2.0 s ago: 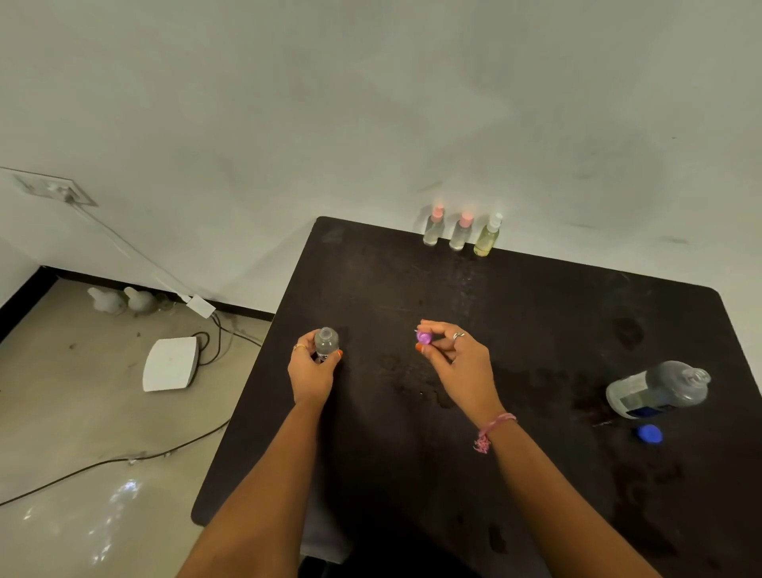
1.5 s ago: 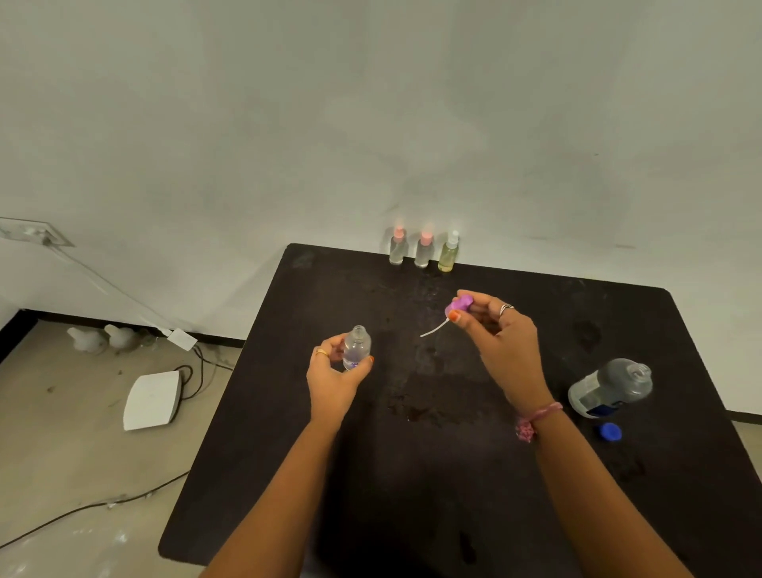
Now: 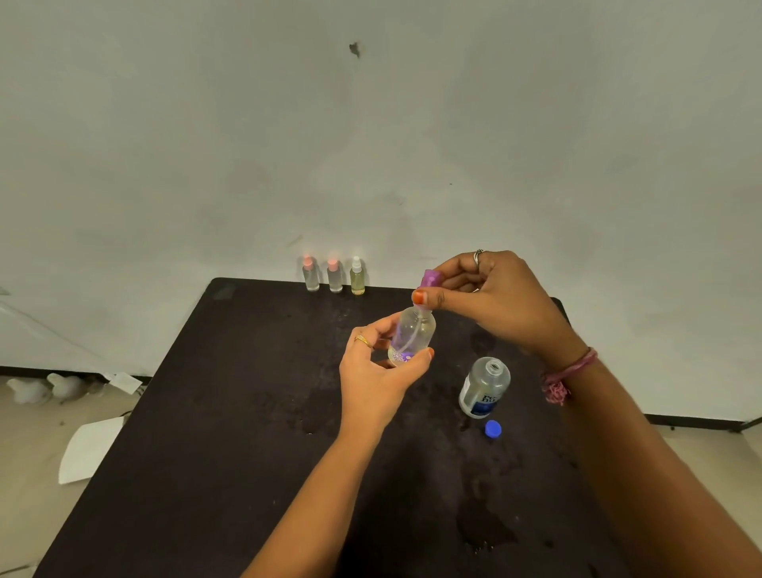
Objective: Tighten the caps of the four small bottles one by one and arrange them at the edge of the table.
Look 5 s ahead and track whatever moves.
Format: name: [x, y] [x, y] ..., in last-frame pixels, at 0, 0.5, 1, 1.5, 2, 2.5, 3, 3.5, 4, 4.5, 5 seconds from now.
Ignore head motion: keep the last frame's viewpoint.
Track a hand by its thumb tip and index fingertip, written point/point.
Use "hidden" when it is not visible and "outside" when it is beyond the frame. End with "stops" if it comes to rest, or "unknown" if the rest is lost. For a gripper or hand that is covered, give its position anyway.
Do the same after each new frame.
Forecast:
small clear bottle with purple label: [411, 335] [422, 338] [418, 340] [418, 335] [417, 338] [406, 336] [400, 338] [377, 330] [320, 322] [279, 291] [281, 280]
purple spray cap: [429, 284] [440, 295] [435, 298] [436, 293] [435, 299] [420, 297] [410, 296] [384, 295] [322, 290] [277, 269] [278, 266]
left hand: [431, 348]/[403, 313] [443, 346]/[413, 314] [440, 350]/[411, 312] [441, 345]/[412, 309] [438, 346]/[409, 316] [426, 344]/[397, 313] [423, 347]/[393, 318] [391, 339]/[367, 311] [327, 340]/[310, 306] [240, 312]/[234, 299] [229, 315]/[228, 307]
right hand: [415, 295]/[424, 282] [443, 306]/[429, 268] [425, 329]/[425, 282] [426, 321]/[424, 290] [411, 317]/[419, 293] [403, 319]/[404, 296] [395, 306]/[387, 298] [357, 324]/[382, 293] [305, 326]/[331, 312] [269, 295]/[287, 286] [273, 283]/[287, 280]

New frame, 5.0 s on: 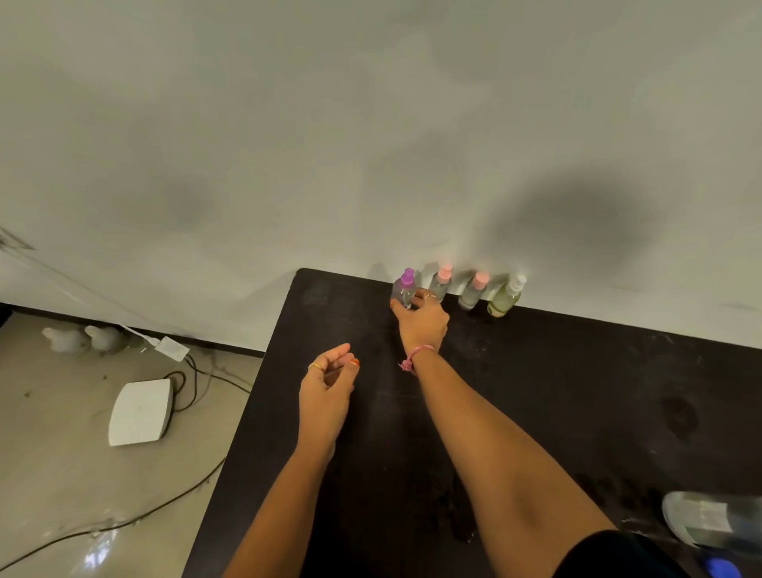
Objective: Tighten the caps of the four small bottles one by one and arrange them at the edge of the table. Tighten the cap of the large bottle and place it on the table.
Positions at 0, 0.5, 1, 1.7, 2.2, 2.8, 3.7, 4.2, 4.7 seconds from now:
large clear bottle with blue label: [720, 522] [720, 522] [720, 522] [720, 522] [720, 522] [728, 517] outside outside outside
blue bottle cap: [722, 568] [722, 568] [722, 568] [722, 568] [723, 571] outside outside outside outside
left hand: [352, 360]/[347, 343] [355, 365]/[351, 347] [377, 399]/[371, 376] outside/[587, 560] outside outside/[684, 485] outside outside outside
right hand: [396, 299]/[410, 293] [389, 288]/[404, 286] [425, 365]/[430, 351] outside outside/[737, 546] outside outside outside outside

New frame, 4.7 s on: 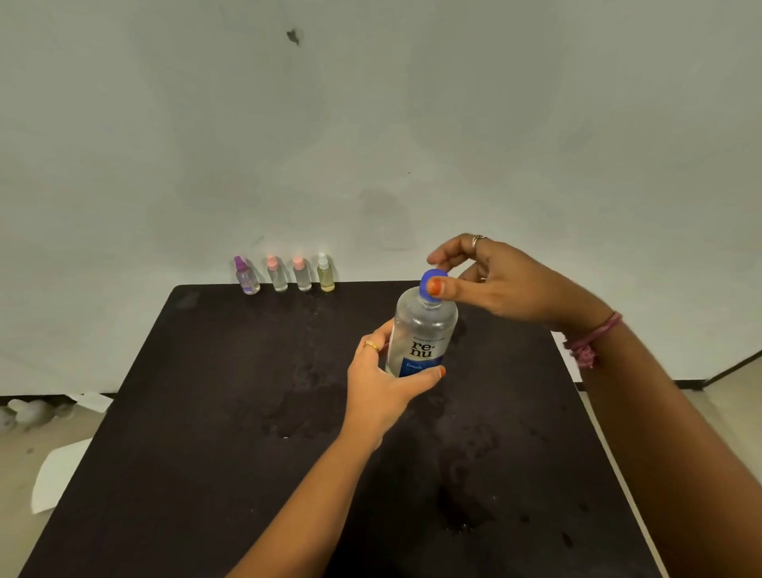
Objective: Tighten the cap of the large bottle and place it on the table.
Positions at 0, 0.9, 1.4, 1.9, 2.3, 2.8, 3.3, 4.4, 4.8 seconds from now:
large clear bottle with blue label: [421, 335] [418, 335] [411, 333] [410, 335] [414, 337] [418, 333] [433, 325] [465, 295] [465, 286]
blue bottle cap: [433, 284] [431, 284] [422, 275] [423, 282] [429, 282] [431, 281] [446, 271] [470, 248] [472, 249]
left hand: [439, 366]/[398, 321] [437, 370]/[395, 323] [433, 364]/[388, 317] [432, 368]/[387, 321] [438, 371]/[391, 325] [442, 366]/[396, 323] [454, 356]/[412, 313] [469, 299]/[448, 284] [456, 281]/[453, 274]
right hand: [428, 282]/[422, 262] [426, 310]/[403, 258] [406, 292]/[418, 243] [400, 295]/[426, 264] [407, 286]/[423, 266] [418, 288]/[419, 266] [431, 290]/[427, 258] [488, 303]/[485, 278] [485, 284]/[481, 271]

